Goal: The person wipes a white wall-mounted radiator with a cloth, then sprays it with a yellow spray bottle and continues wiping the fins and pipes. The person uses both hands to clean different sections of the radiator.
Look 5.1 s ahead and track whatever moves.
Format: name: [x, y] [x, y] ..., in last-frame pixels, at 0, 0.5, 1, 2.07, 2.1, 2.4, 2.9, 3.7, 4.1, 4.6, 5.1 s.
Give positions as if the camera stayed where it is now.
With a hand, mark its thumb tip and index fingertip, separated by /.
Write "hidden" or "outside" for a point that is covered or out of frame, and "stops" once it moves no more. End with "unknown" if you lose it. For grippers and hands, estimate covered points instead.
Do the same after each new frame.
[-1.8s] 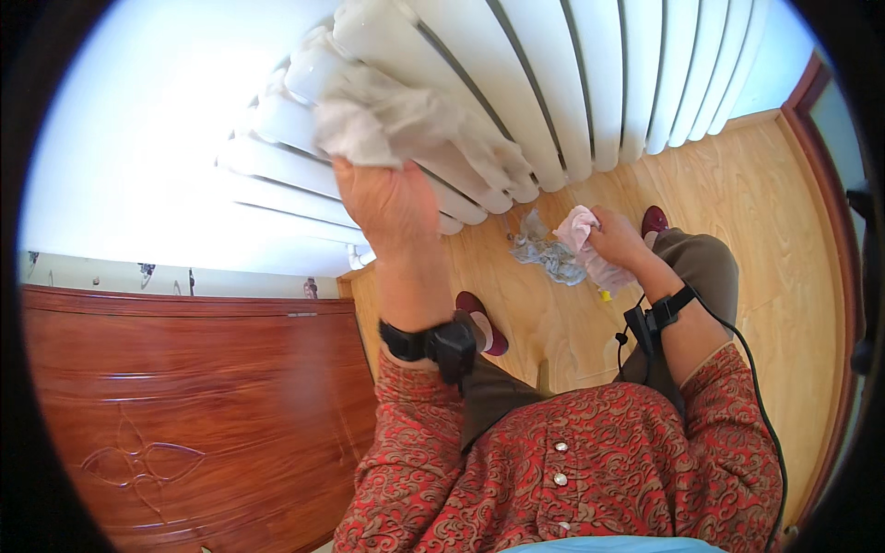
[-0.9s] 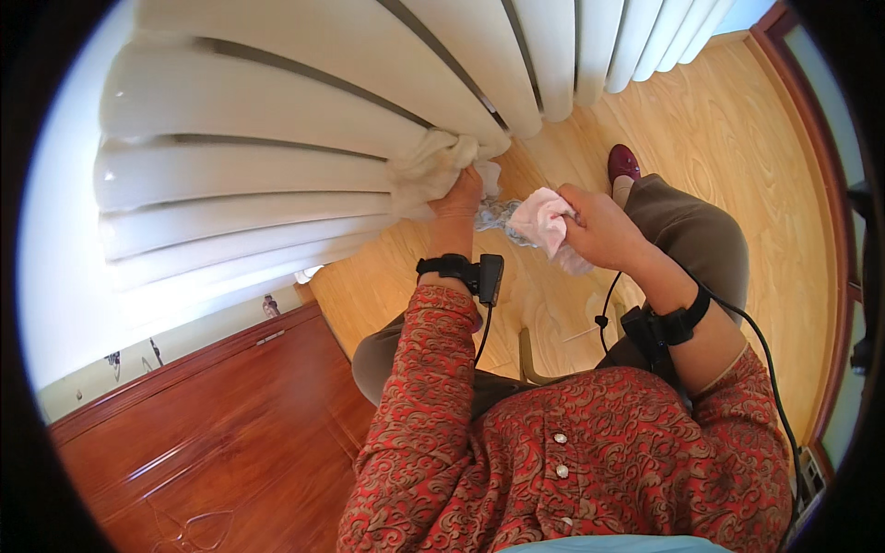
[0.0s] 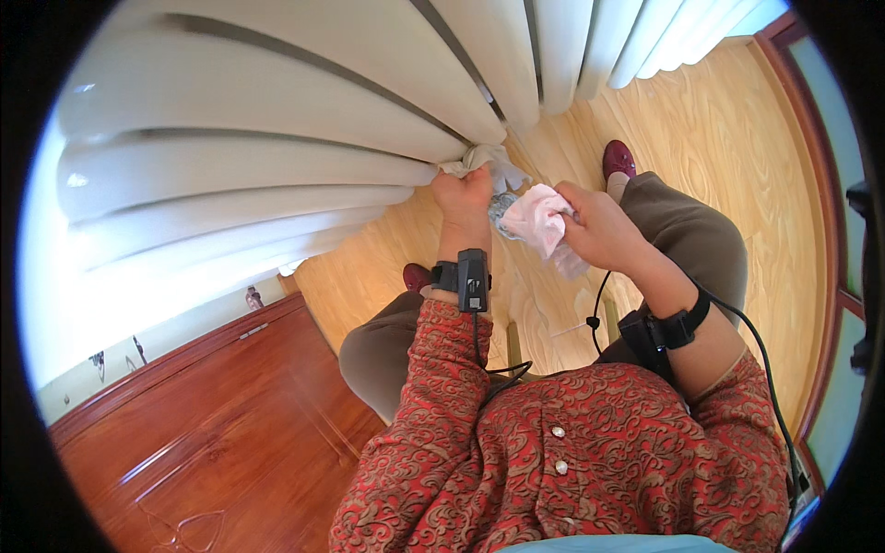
off-white cleaning cloth: [484, 163] [417, 145] [261, 108] [490, 174] [488, 177] [457, 214] [469, 253] [486, 230] outside [521, 71] [478, 148]
pink patterned cloth: [539, 223] [549, 217] [545, 216] [551, 212] [553, 211] [538, 266] [528, 249] [377, 208] [371, 215] [371, 209] [373, 218]
left hand: [433, 151]/[443, 131] [327, 148]/[329, 98] [306, 59]/[279, 52] [473, 164]/[491, 157] [465, 164]/[488, 152] [390, 194]/[433, 177] [409, 198]/[428, 197] [364, 201]/[362, 184] [361, 210]/[359, 187] [378, 215]/[376, 194] [382, 227]/[378, 203]
right hand: [558, 217]/[550, 206] [553, 206]/[549, 191] [552, 204]/[551, 191] [563, 202]/[560, 188] [564, 201]/[561, 186] [540, 251]/[527, 233] [524, 210]/[507, 207] [476, 149]/[435, 111] outside [441, 98]/[496, 56] [501, 126]/[516, 127]

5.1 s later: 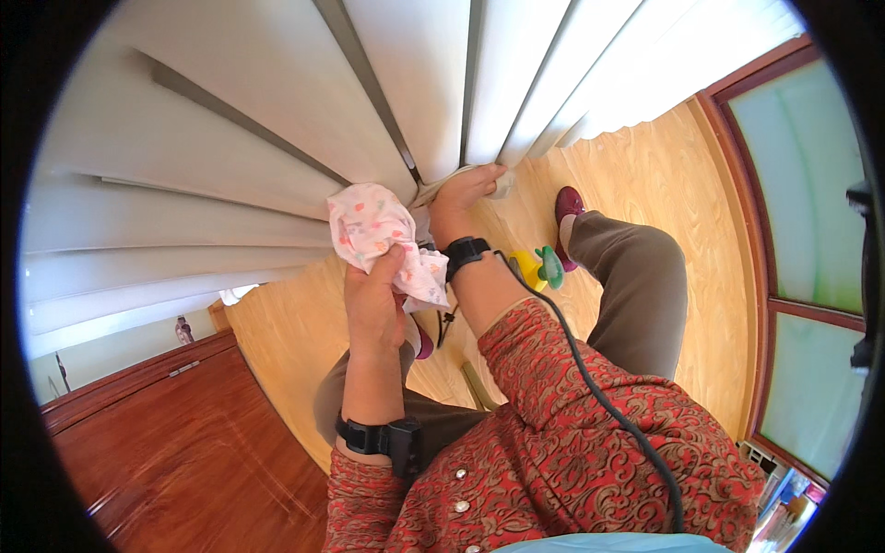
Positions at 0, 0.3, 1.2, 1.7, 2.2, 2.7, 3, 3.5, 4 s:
off-white cleaning cloth: [463, 182] [445, 197] [441, 176] [504, 1] [483, 164] [442, 213] [439, 208] [442, 146] [452, 126]
pink patterned cloth: [382, 238] [387, 240] [390, 218] [388, 224] [381, 227] [381, 228] [376, 228] [374, 228] [363, 227]
left hand: [396, 248]/[385, 223] [398, 248]/[389, 224] [393, 217]/[375, 191] [388, 218]/[370, 194] [392, 231]/[378, 209] [391, 233]/[376, 209] [379, 228]/[358, 205] [375, 227]/[347, 194] [367, 229]/[340, 204]
right hand: [495, 163]/[499, 167] [482, 163]/[462, 154] [467, 112]/[474, 100] outside [465, 182]/[473, 171] [453, 214]/[444, 200] [454, 189]/[441, 186] [503, 58]/[486, 29] [456, 134]/[468, 97]

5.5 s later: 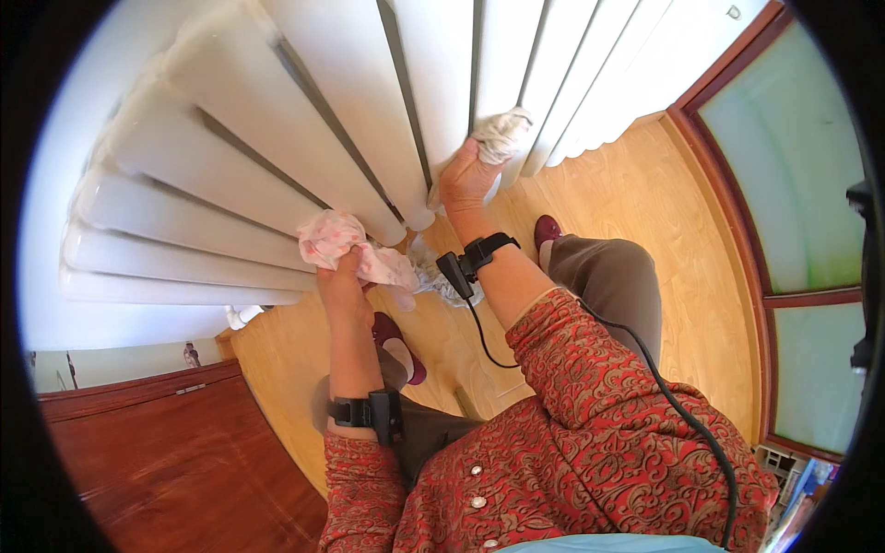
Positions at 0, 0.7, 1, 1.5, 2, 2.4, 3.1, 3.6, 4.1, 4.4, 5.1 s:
off-white cleaning cloth: [501, 135] [462, 222] [465, 195] [489, 57] [467, 161] [468, 216] outside [472, 141] [515, 121] [534, 2] outside
pink patterned cloth: [348, 247] [363, 253] [365, 245] [369, 242] [367, 245] [375, 244] [378, 244] [377, 241] [377, 239] [383, 219] [255, 27]
left hand: [354, 247]/[341, 234] [369, 250]/[356, 235] [368, 243]/[359, 229] [369, 236]/[358, 221] [372, 244]/[358, 228] [377, 242]/[367, 228] [378, 234]/[361, 214] [381, 243]/[365, 223] [382, 238]/[368, 217] [389, 235]/[356, 193] outside
right hand: [462, 138]/[498, 121] [467, 211]/[470, 212] [462, 188]/[467, 189] [481, 30]/[492, 26] [459, 170]/[474, 149] [462, 215]/[469, 211] outside [472, 152]/[472, 138] [536, 98]/[544, 77] [491, 13]/outside outside

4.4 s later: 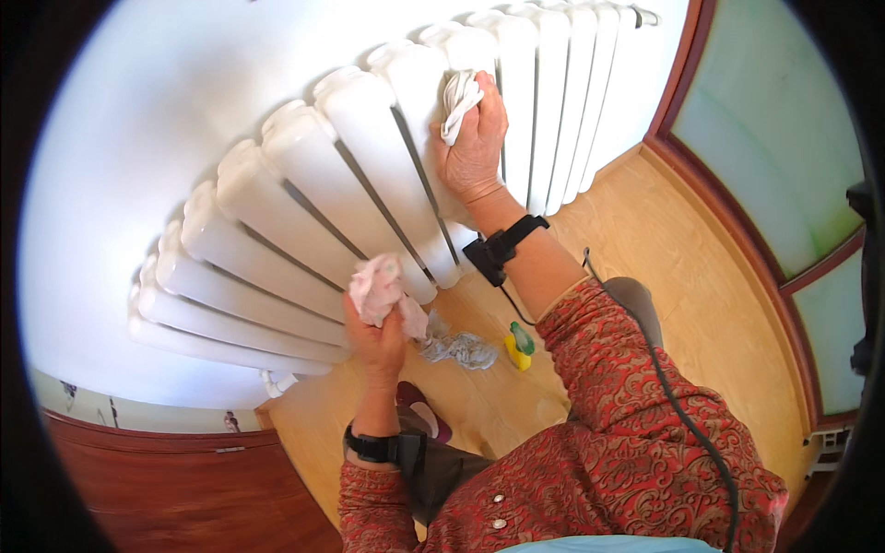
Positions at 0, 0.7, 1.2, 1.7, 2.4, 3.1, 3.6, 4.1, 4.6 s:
off-white cleaning cloth: [459, 105] [481, 72] [506, 186] [520, 237] [537, 125] [520, 204] [503, 167] [479, 268] [522, 231]
pink patterned cloth: [384, 293] [273, 159] [236, 165] [210, 170] [235, 167] [233, 166] [234, 169] [201, 180] [217, 177]
left hand: [391, 305]/[362, 275] [271, 117]/[257, 95] [232, 129]/[238, 111] [210, 136]/[216, 133] [231, 131]/[236, 121] [225, 133]/[228, 120] [229, 126]/[230, 119] [198, 131]/[203, 126] [211, 134]/[216, 131]
right hand: [432, 123]/[460, 88] [457, 88]/[481, 62] [489, 188]/[523, 171] [514, 242]/[524, 235] [494, 120]/[520, 98] [493, 196]/[514, 194] [463, 170]/[474, 145] [483, 253]/[482, 256] [521, 226]/[513, 232]

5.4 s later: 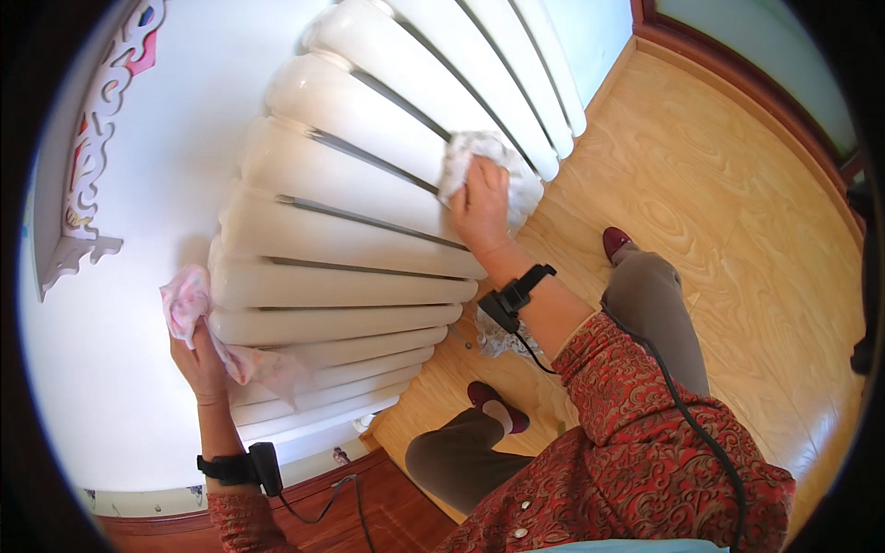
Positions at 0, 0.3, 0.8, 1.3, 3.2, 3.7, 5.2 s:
off-white cleaning cloth: [487, 166] [514, 194] [433, 50] [523, 148] outside [560, 119] [554, 98]
pink patterned cloth: [216, 335] [214, 341] [222, 332] [217, 339] [224, 339] [224, 343] [213, 352]
left hand: [195, 317]/[190, 297] [193, 321]/[192, 305] [196, 314]/[185, 290] [192, 324]/[190, 305] [196, 324]/[188, 302] [193, 328]/[191, 310] [185, 334]/[187, 324]
right hand: [461, 183]/[464, 152] [503, 207]/[508, 193] [413, 82]/[417, 52] [501, 165]/[513, 142] [456, 22]/outside [539, 112]/[545, 108] [529, 85]/[535, 82]

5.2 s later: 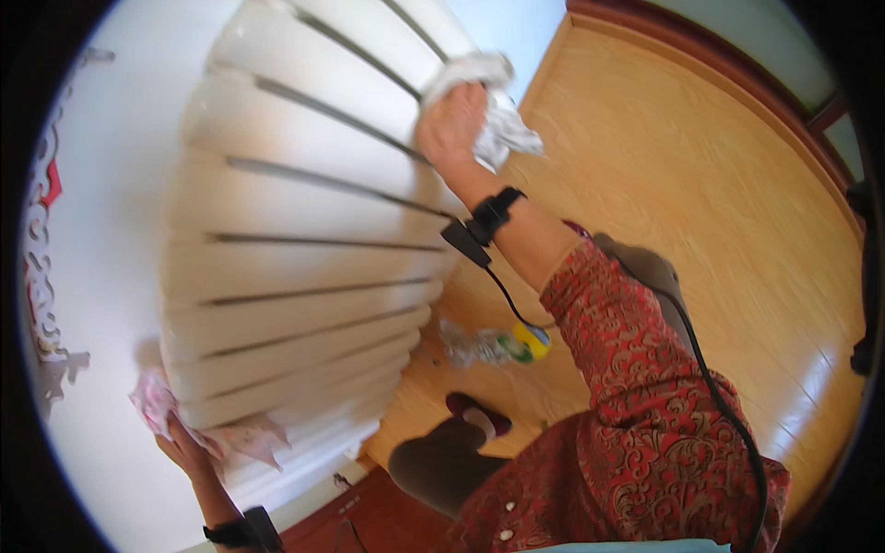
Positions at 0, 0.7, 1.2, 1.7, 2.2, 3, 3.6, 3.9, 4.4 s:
off-white cleaning cloth: [484, 100] [563, 186] [552, 259] stops
pink patterned cloth: [194, 422] [226, 428] [226, 429] [227, 429] [202, 410] [205, 388] stops
yellow spray bottle with green nozzle: [527, 343] [527, 343] [527, 343] [509, 355] [519, 340] [430, 205] [476, 201] [479, 177] [511, 129]
right hand: [449, 94]/[457, 89] [545, 164]/[543, 160] [557, 348]/[517, 309] [526, 359]/[503, 336] [498, 324]/[496, 302] [360, 165]/[356, 135] [397, 141]/[400, 120] [394, 112]/[391, 86] [431, 57]/[434, 39]

